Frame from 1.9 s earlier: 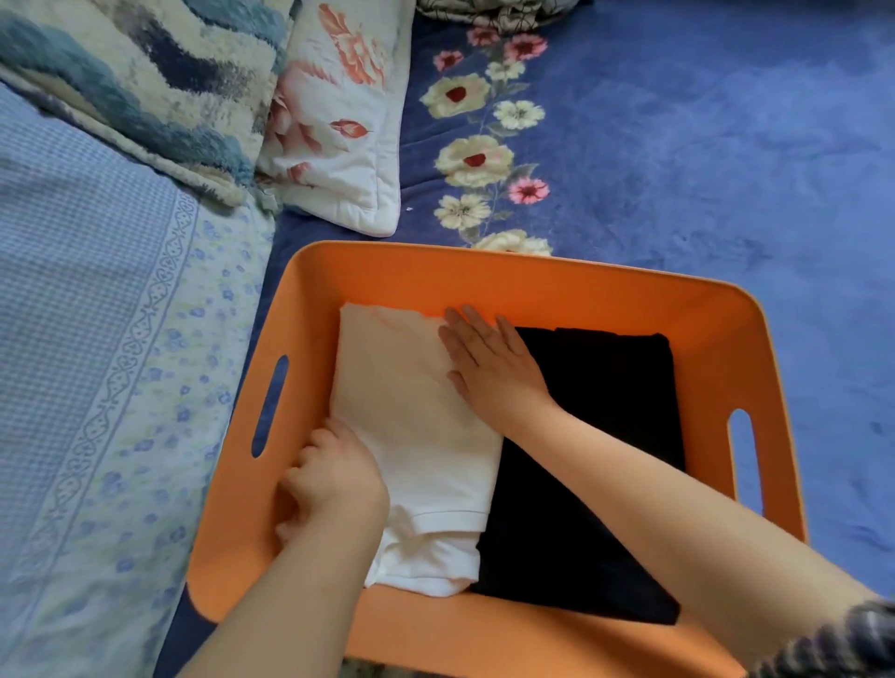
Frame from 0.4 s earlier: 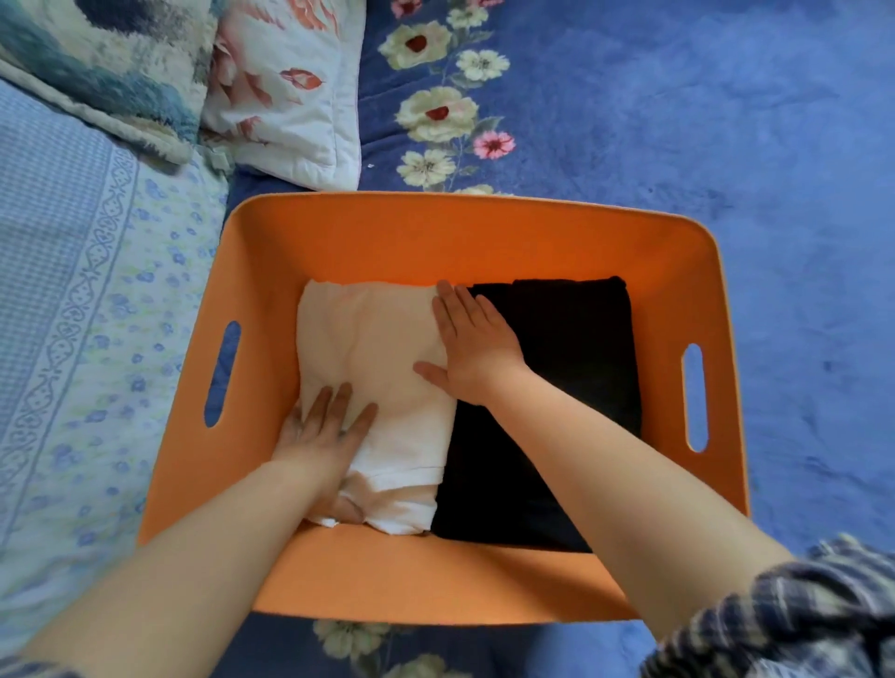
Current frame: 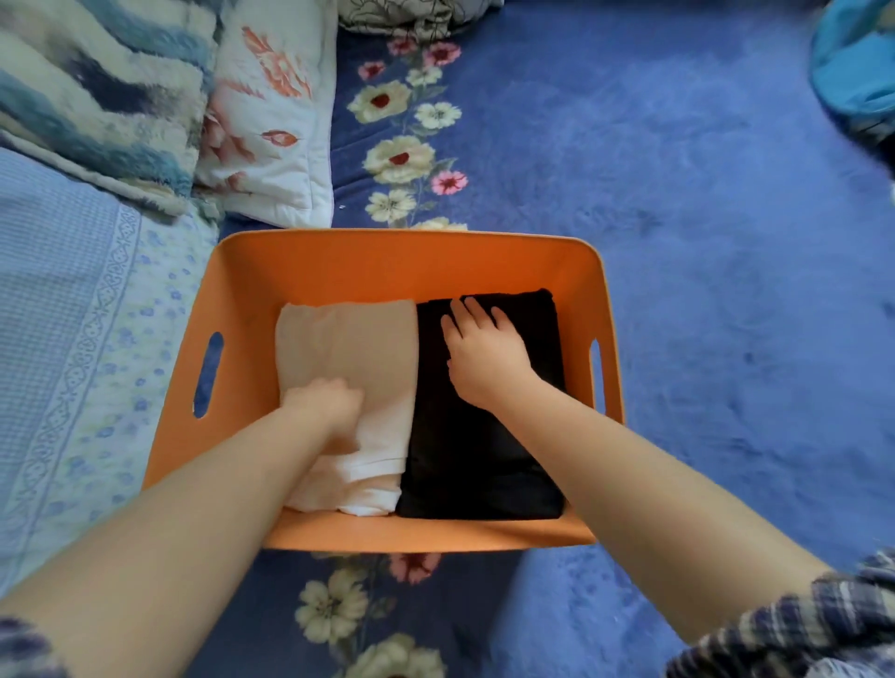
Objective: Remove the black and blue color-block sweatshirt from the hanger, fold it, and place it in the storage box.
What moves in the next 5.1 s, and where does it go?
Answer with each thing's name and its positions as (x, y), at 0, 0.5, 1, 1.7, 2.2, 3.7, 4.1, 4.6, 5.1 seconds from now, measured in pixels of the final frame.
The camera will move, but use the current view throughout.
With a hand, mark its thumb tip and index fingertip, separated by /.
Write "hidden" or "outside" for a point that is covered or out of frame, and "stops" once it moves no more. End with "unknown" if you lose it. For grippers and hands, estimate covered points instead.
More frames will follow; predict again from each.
black and blue color-block sweatshirt: (859, 70) (859, 70) (859, 70) (859, 70) (859, 70) (859, 70) (859, 70) outside outside
left hand: (360, 437)/(359, 390) outside unknown
right hand: (448, 350)/(444, 301) outside unknown

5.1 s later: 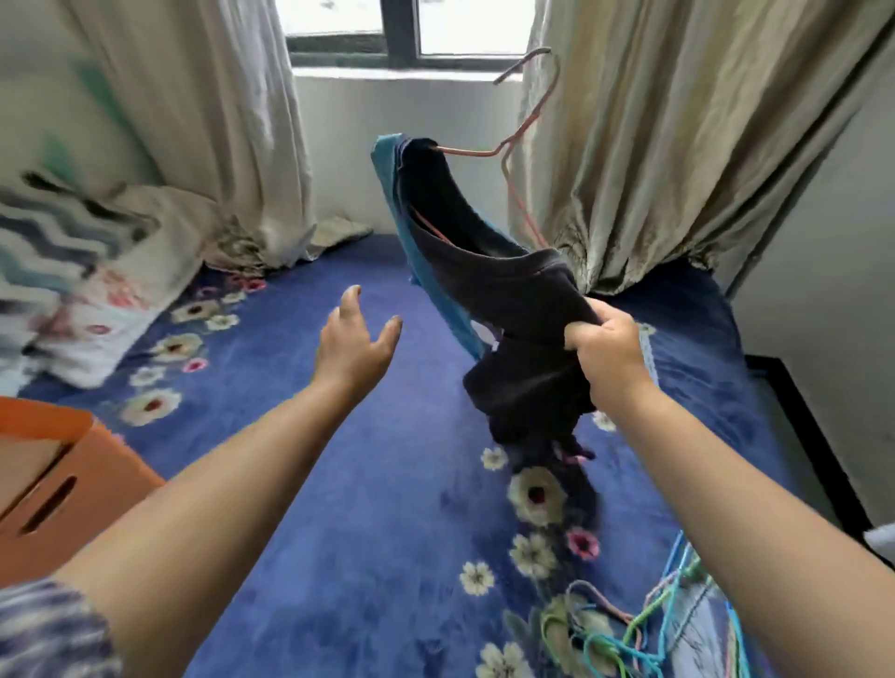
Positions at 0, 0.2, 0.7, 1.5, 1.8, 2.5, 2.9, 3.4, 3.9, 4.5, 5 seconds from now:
black and blue color-block sweatshirt: (503, 308) (429, 342) (53, 625) outside (75, 566) (183, 541) (228, 662) (199, 610) (179, 498) (90, 540) outside
coral red wire hanger: (489, 189) (438, 122) (228, 136) outside outside outside (803, 589) (605, 668) stops
left hand: (393, 315)/(350, 284) (312, 216)/(245, 172) outside unknown
right hand: (563, 340)/(555, 336) (576, 294)/(561, 288) (435, 232)/(427, 219) outside outside outside/(872, 209) (757, 624)/(748, 577) (385, 548)/(428, 473) (416, 375)/(385, 366) (443, 178)/(471, 198) (412, 311)/(402, 321)

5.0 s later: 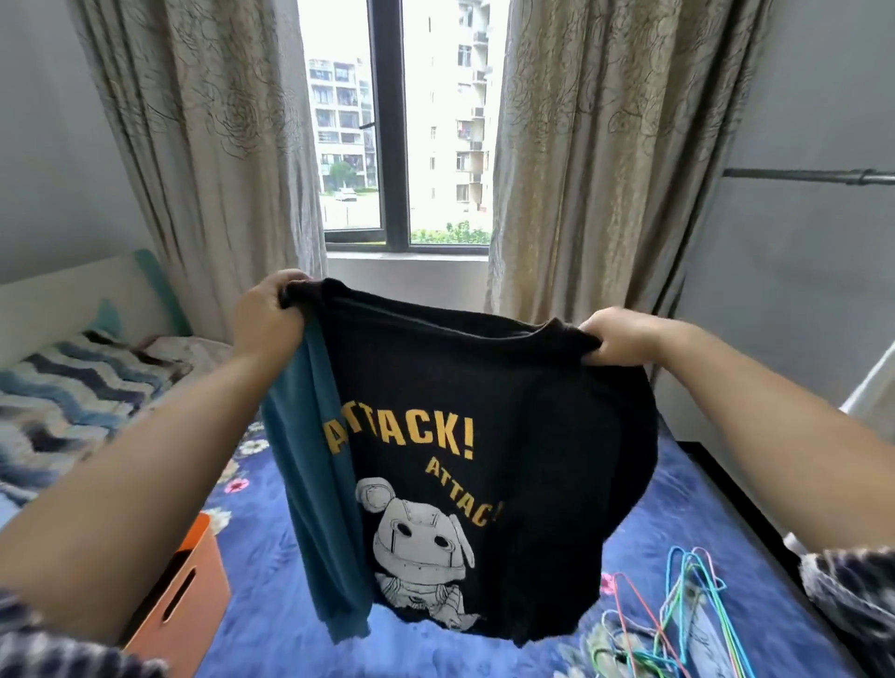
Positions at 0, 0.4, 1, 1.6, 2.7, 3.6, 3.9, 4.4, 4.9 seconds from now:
black and blue color-block sweatshirt: (454, 461) (395, 517) outside (375, 573) (392, 603) (388, 597) (388, 593) (388, 609) (394, 601)
left hand: (293, 299)/(304, 271) (215, 315)/(215, 297) (143, 433)/(152, 429) (283, 444)/(287, 444) (360, 590)/(352, 569) outside outside outside (422, 636)/(415, 644)
right hand: (577, 356)/(572, 360) (589, 330)/(579, 330) (528, 458)/(554, 458) (499, 461)/(499, 462) (454, 597)/(457, 584) (490, 675)/outside (499, 658)/outside outside (515, 625)/(548, 629)

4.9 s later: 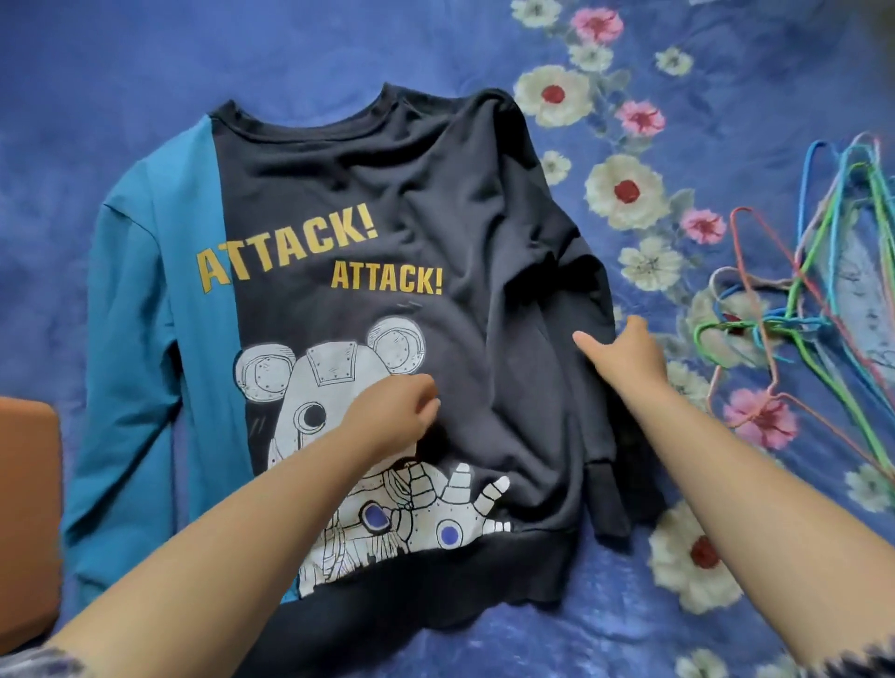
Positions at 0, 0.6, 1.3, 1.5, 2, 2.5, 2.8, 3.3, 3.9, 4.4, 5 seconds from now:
black and blue color-block sweatshirt: (364, 343) (403, 265) (409, 241) (498, 146) (431, 229) (440, 225) (402, 256) (335, 294) (351, 319) (362, 319) (402, 268)
left hand: (433, 391)/(425, 402) (512, 258)/(483, 240) (538, 215)/(524, 162) (589, 188)/(539, 138) (549, 231)/(543, 183) (551, 231)/(544, 177) (514, 227)/(506, 192) (289, 255)/(273, 248) (221, 219)/(161, 218) (209, 248)/(221, 233) (479, 124)/(459, 123)
right hand: (580, 331)/(627, 321) (764, 74)/(738, 68) (693, 176)/(680, 183) (791, 18)/(770, 42) (752, 157)/(722, 155) (841, 113)/(844, 92) (808, 170)/(813, 179) (430, 26)/outside (482, 253)/(500, 187) (557, 239)/(529, 191) (530, 255)/(541, 254)

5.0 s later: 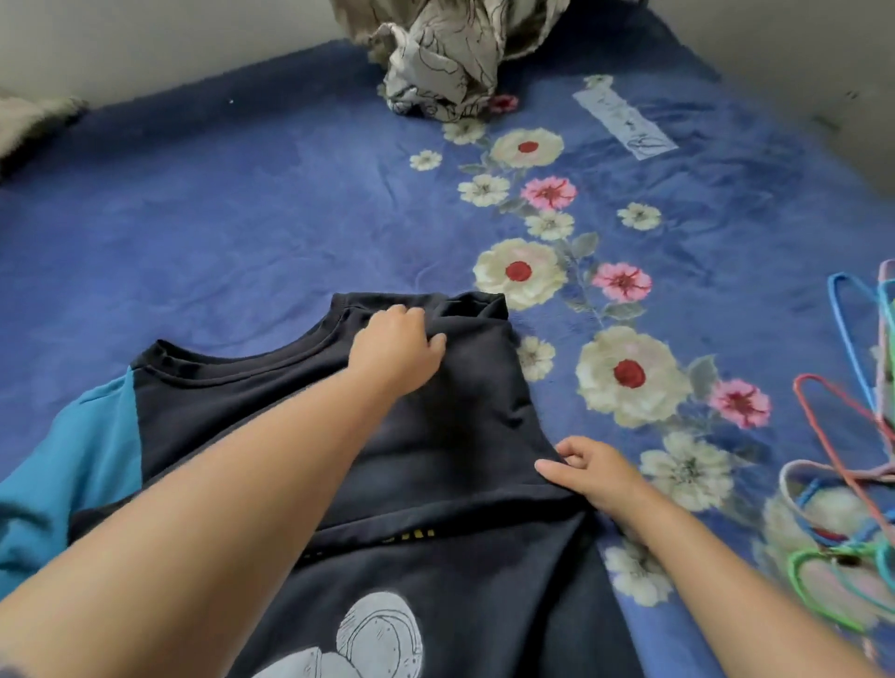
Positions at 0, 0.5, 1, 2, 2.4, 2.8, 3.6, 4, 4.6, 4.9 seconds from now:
black and blue color-block sweatshirt: (364, 524) (424, 490) (428, 490) (413, 505) (350, 583) (320, 625) outside (372, 600) (357, 588) (376, 578)
left hand: (437, 329)/(415, 325) (485, 284)/(469, 291) (488, 257)/(475, 259) (482, 307)/(466, 279) (307, 491)/(278, 446) outside outside (182, 489)/(174, 479) (69, 580)/(98, 531) (102, 676)/(128, 555)
right hand: (530, 468)/(544, 467) (529, 475)/(565, 471) (549, 471)/(548, 476) (556, 461)/(563, 469) (542, 455)/(560, 472) (317, 582)/(306, 514) (344, 648)/(343, 596) (478, 490)/(499, 471) (521, 337)/(527, 378) (552, 407)/(587, 411)

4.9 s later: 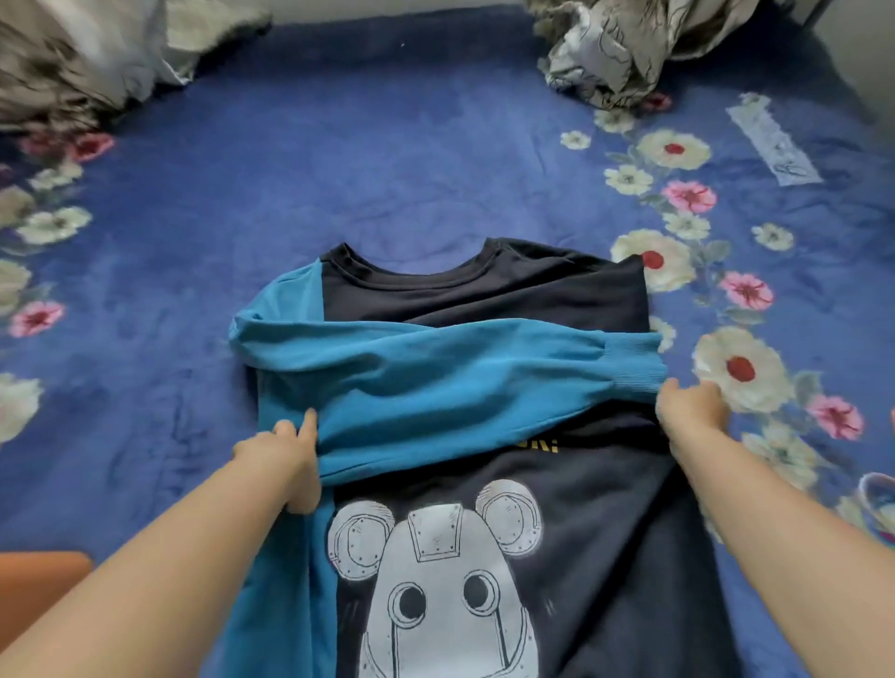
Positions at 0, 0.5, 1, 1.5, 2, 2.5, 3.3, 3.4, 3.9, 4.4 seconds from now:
black and blue color-block sweatshirt: (468, 482) (467, 473) (465, 464) (476, 472) (478, 454) (478, 465) (469, 468) stops
left hand: (291, 481)/(303, 404) (273, 321)/(264, 333) (275, 304)/(279, 303) (327, 322)/(333, 332) (298, 319)/(309, 283) (373, 450)/(398, 394) (292, 306)/(281, 314) (286, 301)/(271, 313) (291, 312)/(296, 294) (345, 476)/(327, 418)
right hand: (672, 377)/(695, 390) (413, 433)/(419, 407) (382, 426)/(396, 400) (522, 298)/(531, 304) (566, 304)/(577, 289) (567, 315)/(586, 313) (484, 352)/(503, 308) (470, 368)/(492, 321) (464, 365)/(490, 321) (533, 504)/(534, 439)

